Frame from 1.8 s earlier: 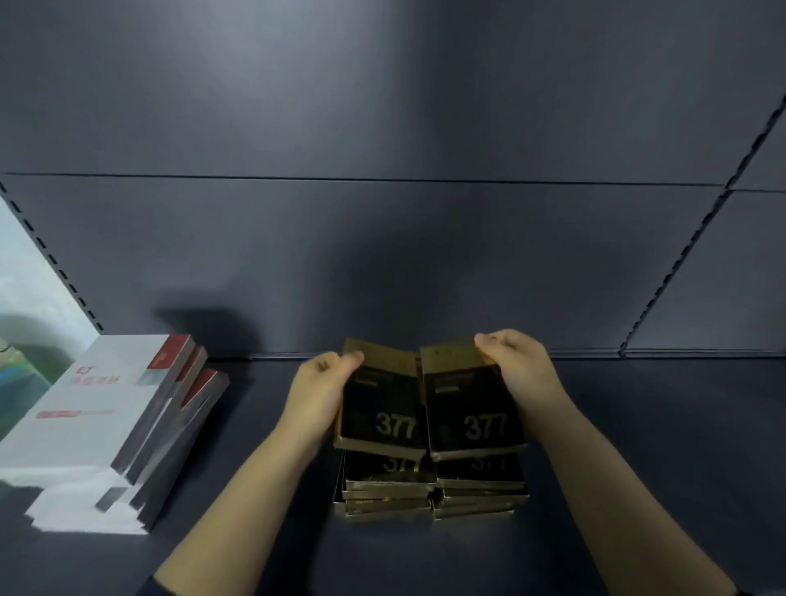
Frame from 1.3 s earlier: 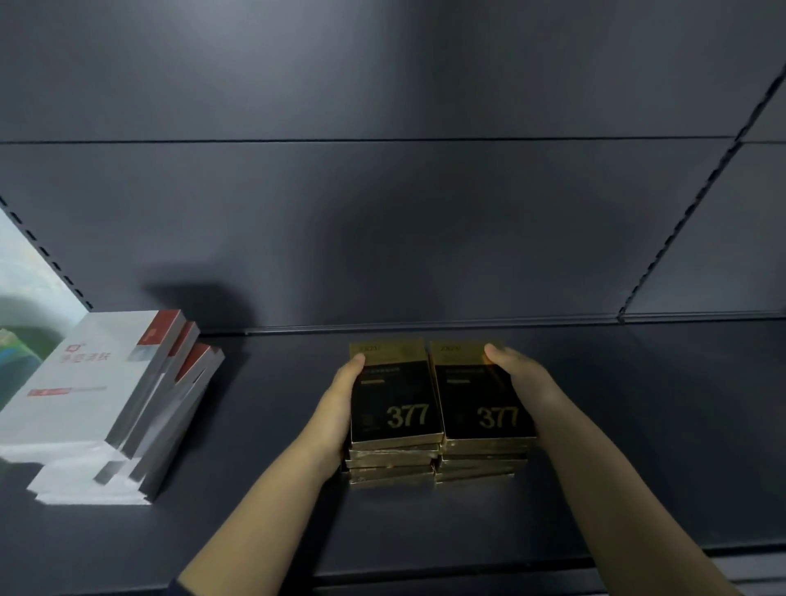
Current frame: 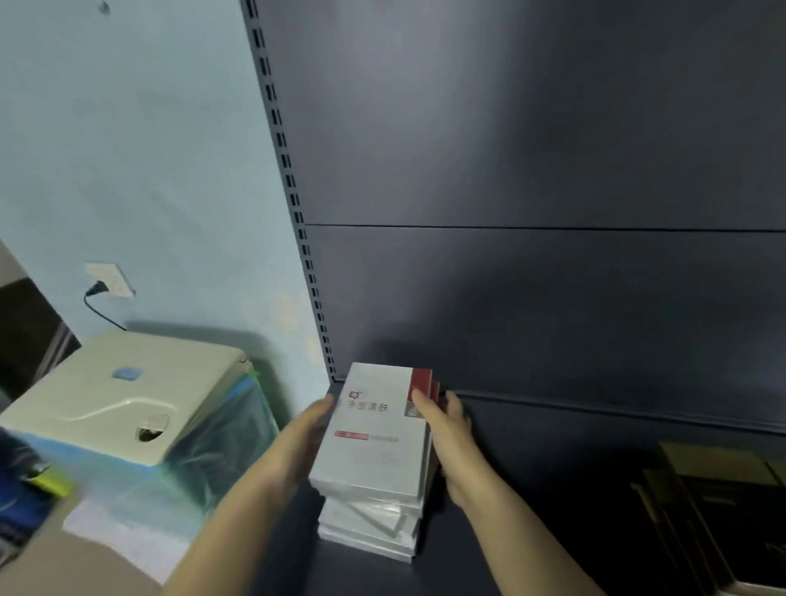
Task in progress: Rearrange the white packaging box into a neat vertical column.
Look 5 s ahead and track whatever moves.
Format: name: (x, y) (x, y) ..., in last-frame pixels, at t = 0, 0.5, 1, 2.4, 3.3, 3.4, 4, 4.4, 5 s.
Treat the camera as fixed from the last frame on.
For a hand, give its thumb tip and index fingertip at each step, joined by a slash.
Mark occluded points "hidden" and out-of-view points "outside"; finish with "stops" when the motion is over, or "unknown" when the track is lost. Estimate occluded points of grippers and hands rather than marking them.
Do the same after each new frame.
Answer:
white box with red corner: (375, 430) (442, 460) (509, 493) (455, 445) (400, 430) (401, 433) (408, 369) (407, 320) (407, 320)
white box with red corner: (381, 501) (456, 546) (604, 575) (565, 529) (563, 520) (566, 512) (558, 499) (516, 463) (404, 381)
white box with red corner: (371, 516) (440, 558) outside outside stops
white box with red corner: (368, 528) (405, 565) outside outside stops
white box with red corner: (366, 538) (424, 579) outside stops
white box with red corner: (365, 548) (421, 588) outside stops
left hand: (339, 400)/(354, 416) (416, 445)/(434, 443) (476, 476)/(498, 481) (444, 426)/(416, 397) (383, 414)/(392, 410) (387, 415)/(395, 412) (388, 360)/(387, 354) (494, 442)/(499, 423) (387, 378)/(364, 365)
right hand: (411, 388)/(440, 385) (452, 431)/(454, 405) (547, 439)/(577, 406) (562, 477)/(584, 460) (570, 468)/(584, 447) (576, 459)/(590, 435) (579, 447)/(582, 422) (545, 427)/(549, 399) (584, 440)/(579, 423)

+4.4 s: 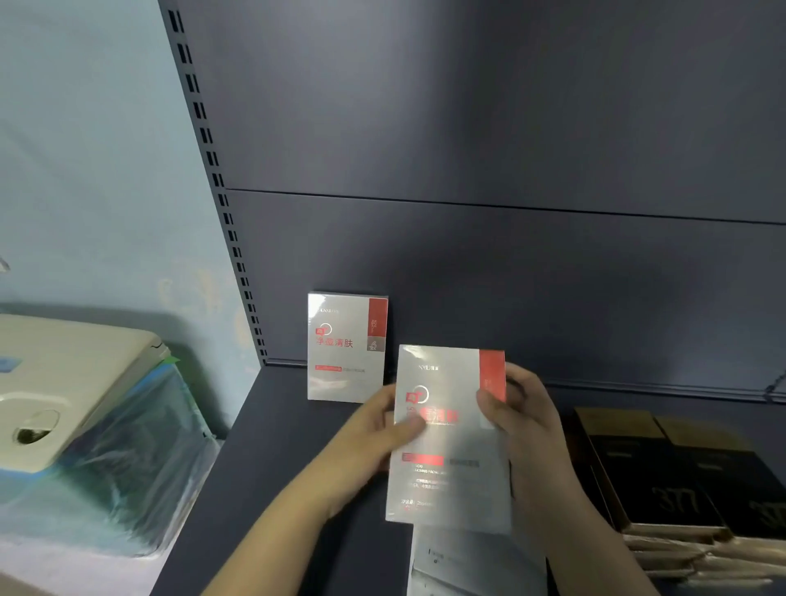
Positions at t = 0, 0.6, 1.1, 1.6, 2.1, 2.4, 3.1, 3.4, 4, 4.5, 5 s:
white box with red corner: (450, 436) (341, 361) (342, 361) (342, 310) stops
white box with red corner: (479, 559) (479, 559) (483, 501) (480, 469) (344, 391) (341, 391) (339, 375) (341, 321) stops
white box with red corner: outside outside outside outside outside outside (469, 519) (480, 531) (438, 513) (340, 403) (337, 399)
white box with red corner: outside outside outside outside outside outside outside outside outside (471, 532) (477, 518)
left hand: (428, 418)/(434, 398) (322, 359)/(297, 346) (327, 354)/(309, 344) (456, 446)/(455, 422) (318, 385)/(318, 372) (315, 375)/(296, 379) (311, 373)/(293, 372) (417, 473)/(407, 454) (392, 508)/(391, 472) (301, 407)/(290, 398) (332, 439)/(322, 428)
right hand: (476, 399)/(481, 372) (511, 410)/(507, 394) (477, 452)/(520, 408) (499, 400)/(522, 374) (497, 410)/(501, 396) (504, 416)/(503, 404) (498, 470)/(515, 446) (484, 486)/(526, 452) (520, 519)/(515, 511) (487, 514)/(506, 490) (491, 495)/(505, 470)

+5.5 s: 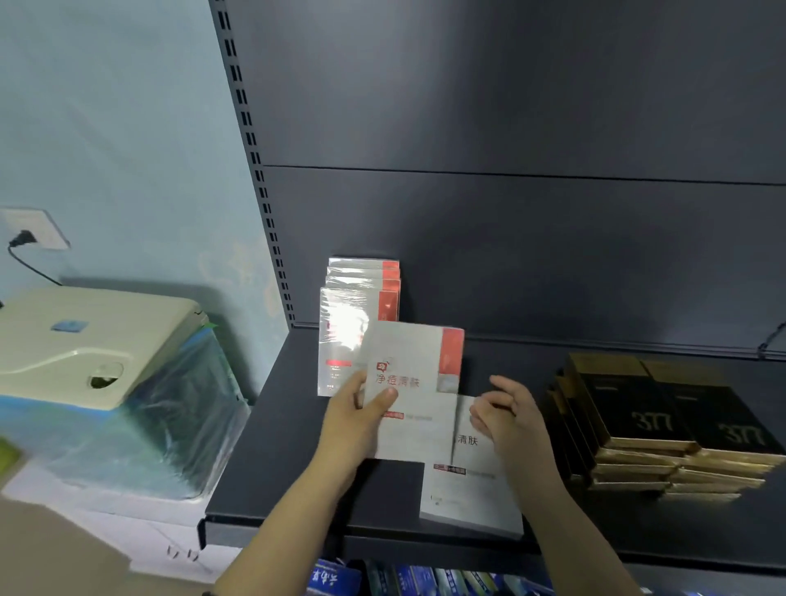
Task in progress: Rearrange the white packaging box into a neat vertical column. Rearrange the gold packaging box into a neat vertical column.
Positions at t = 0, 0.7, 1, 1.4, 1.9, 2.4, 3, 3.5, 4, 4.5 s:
white box with red corner: (411, 392) (353, 355) (354, 355) (354, 355) (359, 305) (364, 305) (360, 300) stops
white box with red corner: (473, 477) (472, 462) (469, 459) (375, 371) (353, 363) stops
black and gold 377 box: (629, 401) (629, 401) (629, 401) (629, 401) (629, 401) (629, 401) (629, 401) (629, 401) (632, 387) (515, 324)
black and gold 377 box: hidden hidden hidden hidden hidden hidden hidden hidden (640, 436) (641, 407)
left hand: (392, 391)/(392, 375) (340, 358)/(316, 357) (452, 439)/(447, 427) (343, 364)/(339, 346) (315, 338)/(350, 353) (311, 320)/(348, 330) (300, 292)/(306, 276) (551, 376)/(558, 370) (592, 380)/(578, 374) (481, 324)/(474, 319)
right hand: (476, 400)/(486, 377) (463, 430)/(506, 402) (475, 418)/(489, 398) (402, 371)/(411, 340) (400, 326)/(363, 341) (407, 321)/(374, 333) (419, 309)/(405, 322) (585, 314)/(572, 315) (646, 339)/(630, 331) (593, 380)/(596, 375)

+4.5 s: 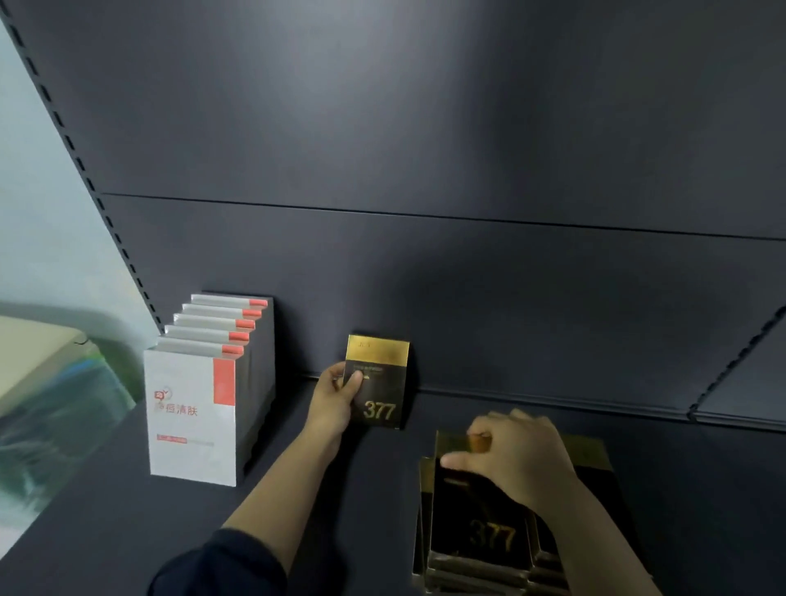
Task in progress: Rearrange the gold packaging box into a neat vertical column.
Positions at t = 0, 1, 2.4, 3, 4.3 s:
black and gold 377 box: (375, 381) (368, 340) stops
black and gold 377 box: (480, 501) (415, 414) (362, 359) stops
black and gold 377 box: (479, 574) (479, 574) (431, 487) (362, 395) (367, 361)
black and gold 377 box: (453, 550) (453, 550) (453, 550) (453, 550) (366, 434)
left hand: (358, 374)/(356, 366) (401, 417)/(407, 404) (422, 455)/(416, 449) (354, 382)/(345, 371) (347, 423)/(343, 420)
right hand: (437, 460)/(467, 444) (511, 384)/(494, 391) (487, 405)/(481, 406) (382, 401)/(391, 385) (391, 427)/(400, 400)

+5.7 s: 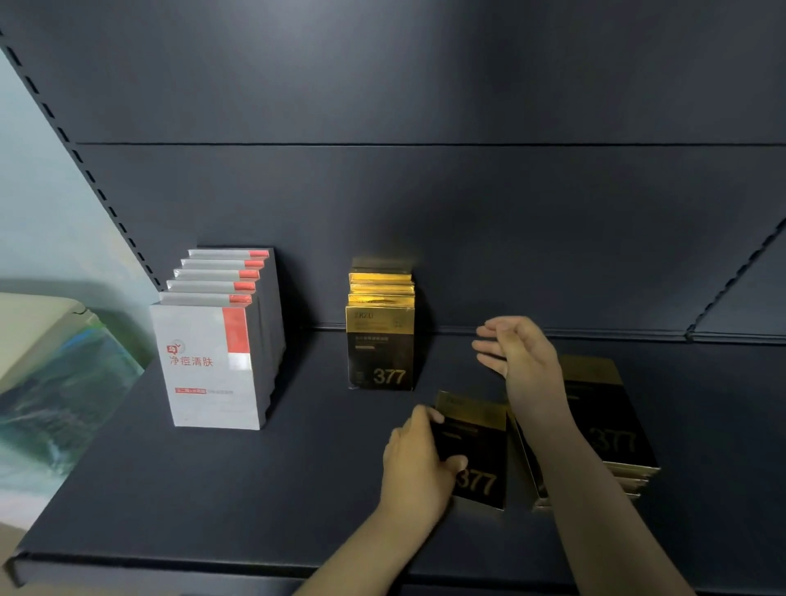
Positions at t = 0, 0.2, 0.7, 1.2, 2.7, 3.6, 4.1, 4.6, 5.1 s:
black and gold 377 box: (598, 414) (598, 414) (598, 414) (598, 414) (600, 414) (587, 410) (370, 405) (365, 377) (373, 354)
black and gold 377 box: (472, 450) (473, 453) (432, 422) (374, 366) (377, 332) stops
left hand: (464, 455)/(442, 415) (456, 450)/(442, 402) (412, 411)/(397, 380) (355, 365)/(330, 337) (583, 435)/(550, 412) (560, 432)/(545, 406) (361, 427)/(355, 388) (355, 397)/(342, 365) (471, 422)/(462, 396)
right hand: (502, 324)/(482, 325) (485, 333)/(471, 338) (443, 386)/(460, 363) (396, 365)/(415, 330) (592, 397)/(585, 405) (608, 383)/(600, 365) (408, 404)/(420, 373) (400, 378)/(412, 350) (500, 343)/(514, 315)

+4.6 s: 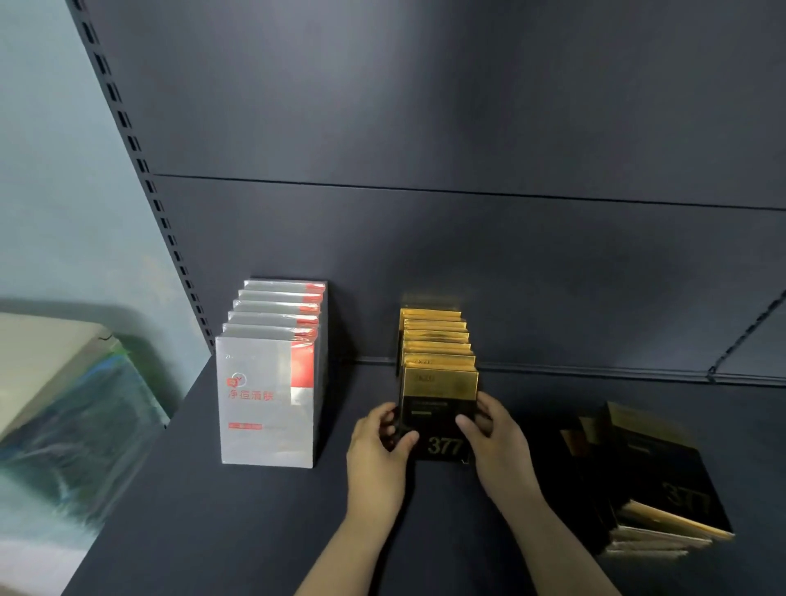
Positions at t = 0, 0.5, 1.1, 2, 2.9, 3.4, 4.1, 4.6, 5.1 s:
black and gold 377 box: (438, 415) (467, 395) stops
black and gold 377 box: (666, 471) (666, 471) (704, 480) (462, 441) (506, 434) stops
black and gold 377 box: (661, 538) (661, 538) (661, 538) (661, 538) (654, 483) (632, 455) (447, 448) stops
black and gold 377 box: hidden hidden hidden hidden (748, 551) (748, 551) (748, 551) (748, 551) (712, 512)
left hand: (413, 434)/(397, 401) (551, 463)/(542, 437) (648, 479)/(620, 445) (417, 452)/(402, 426) (642, 484)/(594, 460) (575, 455)/(587, 458) (426, 456)/(408, 422) (538, 496)/(540, 468) (604, 494)/(588, 465)
right hand: (460, 416)/(468, 387) (572, 384)/(580, 357) (671, 471)/(666, 480) (458, 445)/(472, 423) (630, 473)/(648, 463) (650, 446)/(647, 443) (465, 453)/(476, 431) (588, 427)/(599, 416) (641, 501)/(649, 510)

